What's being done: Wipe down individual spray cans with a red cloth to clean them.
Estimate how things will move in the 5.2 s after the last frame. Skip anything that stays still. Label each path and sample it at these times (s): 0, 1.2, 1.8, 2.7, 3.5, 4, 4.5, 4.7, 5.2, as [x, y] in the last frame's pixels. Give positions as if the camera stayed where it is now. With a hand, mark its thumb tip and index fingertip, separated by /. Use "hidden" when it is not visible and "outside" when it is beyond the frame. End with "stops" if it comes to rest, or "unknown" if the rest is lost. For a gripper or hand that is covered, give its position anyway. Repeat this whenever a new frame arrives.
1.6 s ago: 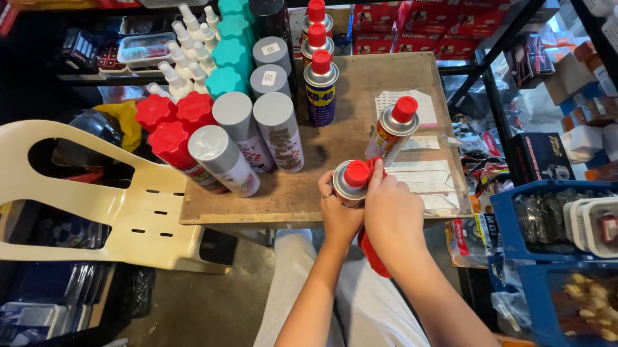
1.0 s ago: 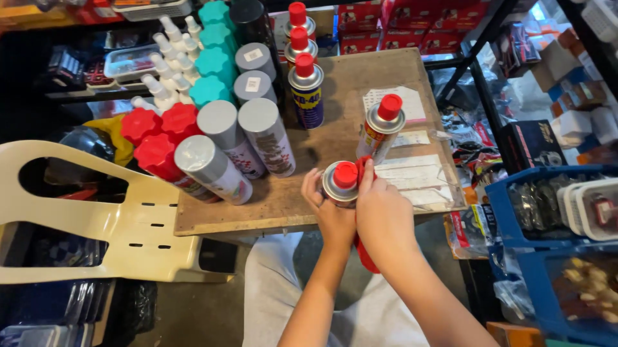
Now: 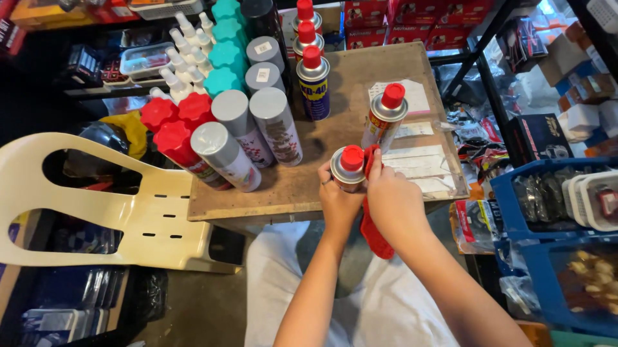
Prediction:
red cloth: [373, 224] [365, 223] [358, 229] [361, 210] [358, 190] [358, 189] [358, 189] [357, 190] [355, 242]
left hand: [367, 182]/[336, 163] [362, 186]/[335, 163] [355, 177]/[335, 160] [366, 179]/[336, 162] stops
right hand: [377, 185]/[377, 151] [360, 186]/[371, 164] [347, 199]/[370, 176] [352, 199]/[375, 162] [321, 219]/[358, 182] [324, 218]/[358, 184] [322, 219]/[360, 183] [321, 218]/[360, 183] [340, 209]/[374, 174]

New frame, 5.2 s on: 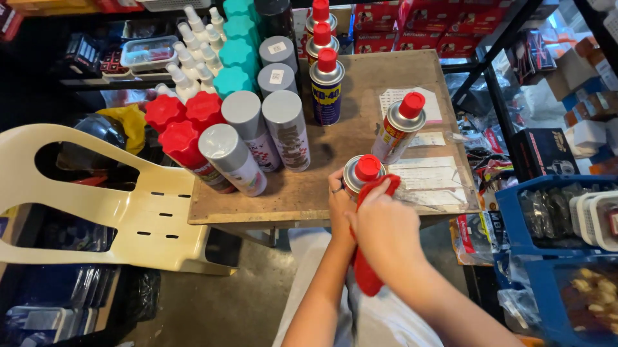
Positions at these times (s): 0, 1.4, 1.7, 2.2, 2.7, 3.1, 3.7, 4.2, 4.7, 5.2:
spray can with small red cap and silver top: [362, 179] [361, 182] [361, 180] [357, 182] [360, 180] [364, 184] [363, 192] [354, 188] [354, 184] [358, 184]
red cloth: [364, 253] [374, 249] [404, 227] [410, 214] [404, 225] [420, 213] [401, 229] [374, 201] [390, 223] [401, 201]
left hand: [374, 189]/[347, 173] [385, 193]/[347, 171] [375, 203]/[351, 170] [361, 213]/[364, 169] [386, 187]/[348, 163] [373, 212]/[369, 171] [379, 216]/[366, 175] [376, 192]/[342, 176] [383, 196]/[341, 175] [378, 200]/[344, 173]
right hand: [350, 218]/[387, 184] [371, 222]/[388, 189] [390, 210]/[386, 164] [396, 197]/[378, 161] [399, 215]/[388, 178] [407, 191]/[384, 163] [392, 214]/[387, 174] [356, 217]/[351, 191] [396, 200]/[381, 182] [413, 153]/[393, 135]

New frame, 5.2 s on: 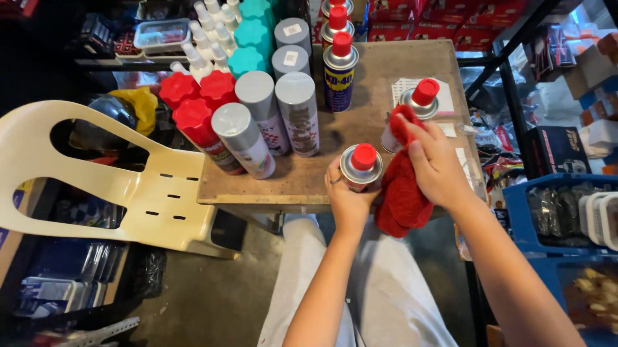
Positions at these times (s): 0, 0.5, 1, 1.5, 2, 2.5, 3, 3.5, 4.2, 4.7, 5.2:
red cloth: [402, 188] [384, 177] [372, 200] [374, 222] [376, 210] [372, 205] [382, 193] [377, 173] [392, 206] [385, 198] [386, 180]
left hand: [379, 188]/[346, 159] [374, 180]/[345, 159] [369, 199]/[348, 163] [363, 130]/[366, 106] [360, 142]/[372, 130] [355, 144]/[371, 134] [354, 148]/[360, 138] [349, 147]/[357, 133] [376, 197]/[345, 145] [392, 176]/[357, 145] [395, 178]/[361, 148]
right hand: [415, 139]/[396, 121] [365, 182]/[377, 152] [346, 205]/[382, 171] [357, 195]/[377, 168] [377, 181]/[380, 145] [365, 192]/[375, 170] [371, 126]/[374, 113] [369, 192]/[375, 164] [389, 165]/[386, 151] [379, 193]/[384, 182] [388, 173]/[391, 152]

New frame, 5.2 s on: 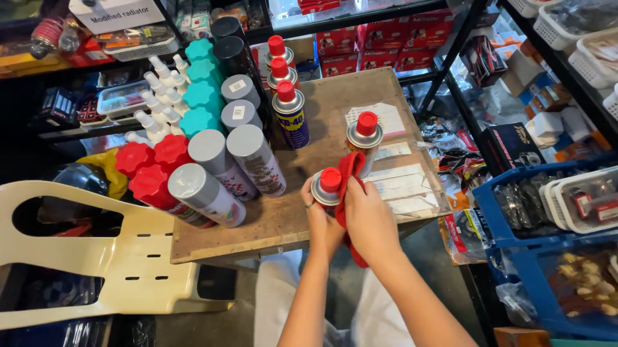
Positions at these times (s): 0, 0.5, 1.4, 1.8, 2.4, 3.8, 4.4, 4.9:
red cloth: [348, 204] [356, 229] [356, 227] [364, 222] [355, 222] [360, 227] [359, 219] [361, 238]
left hand: [358, 200]/[320, 178] [355, 203]/[321, 177] [345, 193]/[319, 177] [348, 197]/[312, 187] [341, 198]/[311, 183] [349, 202]/[310, 188] stops
right hand: [348, 197]/[347, 177] [357, 194]/[351, 177] [347, 194]/[353, 182] [342, 179]/[346, 170] [350, 199]/[354, 188] [348, 181]/[340, 176] [347, 181]/[339, 176] [355, 198]/[345, 194]

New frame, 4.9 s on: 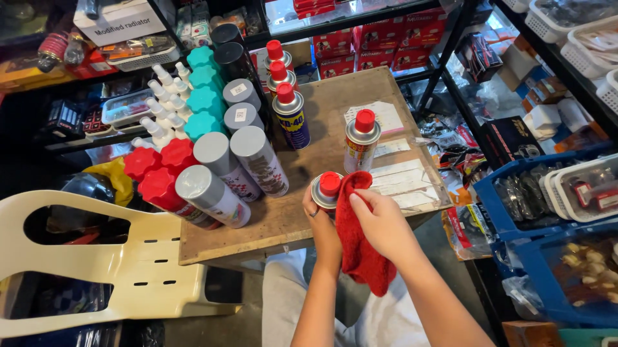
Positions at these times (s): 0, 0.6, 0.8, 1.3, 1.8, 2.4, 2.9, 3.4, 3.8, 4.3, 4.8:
spray can with small red cap and silver top: [327, 196] [328, 196] [326, 196] [326, 196] [325, 194] [325, 186] [326, 183] [321, 184] [324, 187] stops
red cloth: [360, 236] [368, 208] [359, 214] [358, 223] [357, 215] [348, 209] [349, 210] [343, 212] [355, 202] [377, 208] [362, 191]
left hand: [351, 202]/[313, 186] [347, 214]/[315, 183] [349, 203]/[316, 183] [354, 201]/[317, 183] [352, 202]/[319, 184] [347, 199]/[316, 170] stops
right hand: [354, 196]/[344, 193] [339, 173]/[338, 173] [340, 176]/[335, 174] [347, 188]/[343, 183] [341, 178]/[337, 175] [345, 176]/[343, 169] [343, 188]/[345, 178] [338, 192]/[339, 181] [333, 164]/[325, 161] [395, 178]/[393, 186] [382, 165]/[373, 167]

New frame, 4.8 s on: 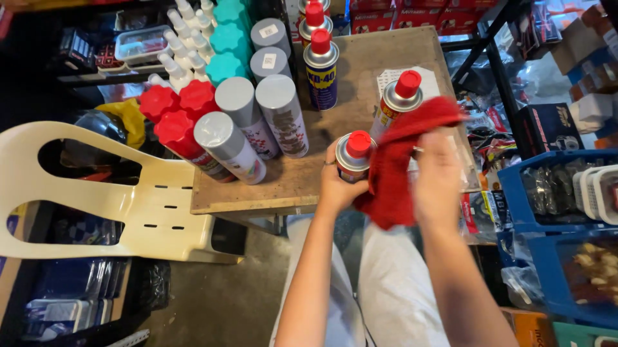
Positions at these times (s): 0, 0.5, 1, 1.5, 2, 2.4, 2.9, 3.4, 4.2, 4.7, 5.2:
red cloth: [397, 166] [378, 164] [392, 182] [367, 188] [399, 194] [396, 188] [387, 191] [388, 184] [378, 151] [367, 222] [408, 157]
left hand: [372, 178]/[347, 137] [377, 174]/[348, 138] [381, 175]/[350, 138] [379, 172]/[349, 139] [377, 174]/[344, 142] [376, 175]/[350, 143] [369, 183]/[358, 143] [371, 186]/[358, 149] [373, 174]/[355, 149] [373, 164]/[350, 146] [378, 175]/[350, 149]
right hand: [424, 141]/[413, 141] [360, 165]/[371, 134] [403, 146]/[435, 124] [372, 163]/[376, 139] [428, 167]/[431, 158] [413, 162]/[414, 152] [400, 165]/[399, 154] [401, 153]/[402, 139] [367, 169]/[386, 135] [356, 184]/[370, 160] [415, 138]/[426, 120]

